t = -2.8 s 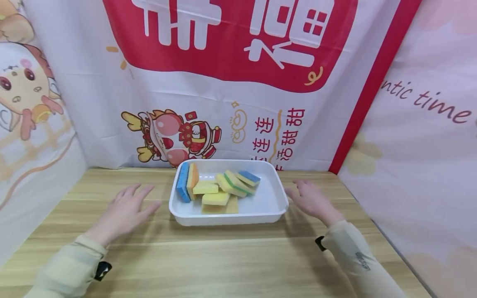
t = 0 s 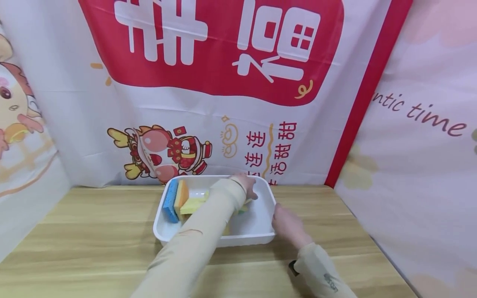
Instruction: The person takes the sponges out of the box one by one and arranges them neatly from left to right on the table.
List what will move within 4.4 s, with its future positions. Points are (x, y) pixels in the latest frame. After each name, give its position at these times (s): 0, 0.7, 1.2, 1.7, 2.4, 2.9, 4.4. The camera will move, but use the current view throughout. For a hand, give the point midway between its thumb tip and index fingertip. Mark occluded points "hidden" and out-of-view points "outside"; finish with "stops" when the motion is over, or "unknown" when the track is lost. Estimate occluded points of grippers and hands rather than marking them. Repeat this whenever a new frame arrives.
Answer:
blue and yellow sponge: hidden hidden hidden hidden (257, 195) (262, 181) (175, 200)
left hand: (252, 189) (246, 198) (244, 192) (243, 191) (246, 186) (261, 185) (175, 185)

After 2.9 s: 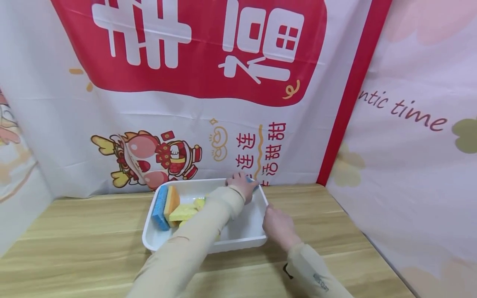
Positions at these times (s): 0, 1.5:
blue and yellow sponge: (252, 183) (162, 207)
left hand: (252, 187) (162, 191)

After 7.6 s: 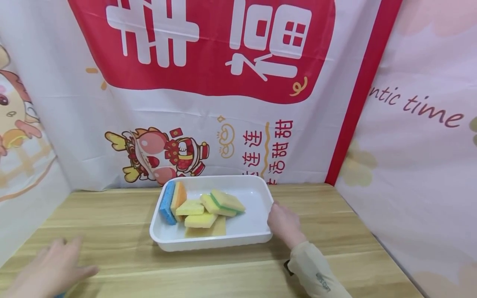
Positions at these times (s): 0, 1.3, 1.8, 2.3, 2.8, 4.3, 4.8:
yellow sponge with green pad: (227, 202) (227, 202) (227, 202) (227, 202) (227, 202) (238, 206) (237, 204)
left hand: (88, 257) (219, 202) (232, 199) (236, 201) (234, 200) (235, 205) (230, 204)

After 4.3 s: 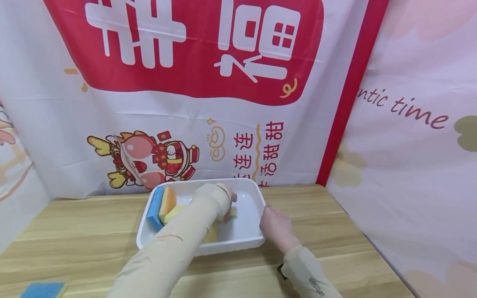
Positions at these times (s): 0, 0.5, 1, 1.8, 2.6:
left hand: (226, 210) (220, 209) (218, 211) stops

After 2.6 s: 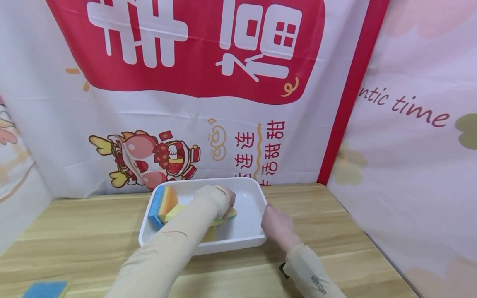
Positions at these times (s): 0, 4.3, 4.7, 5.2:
yellow sponge with green pad: (227, 214) (224, 210) (222, 203) (216, 191)
left hand: (219, 212) (217, 208) (225, 199) (222, 184)

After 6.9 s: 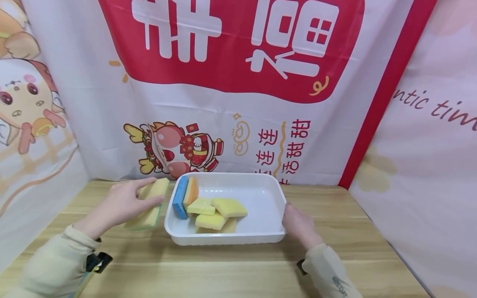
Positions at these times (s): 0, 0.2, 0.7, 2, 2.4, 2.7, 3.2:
yellow sponge with green pad: (150, 204) (137, 213) (121, 242) (109, 260) (108, 264) (104, 273) (102, 274)
left hand: (159, 187) (146, 197) (135, 221) (124, 240) (124, 244) (122, 252) (122, 252)

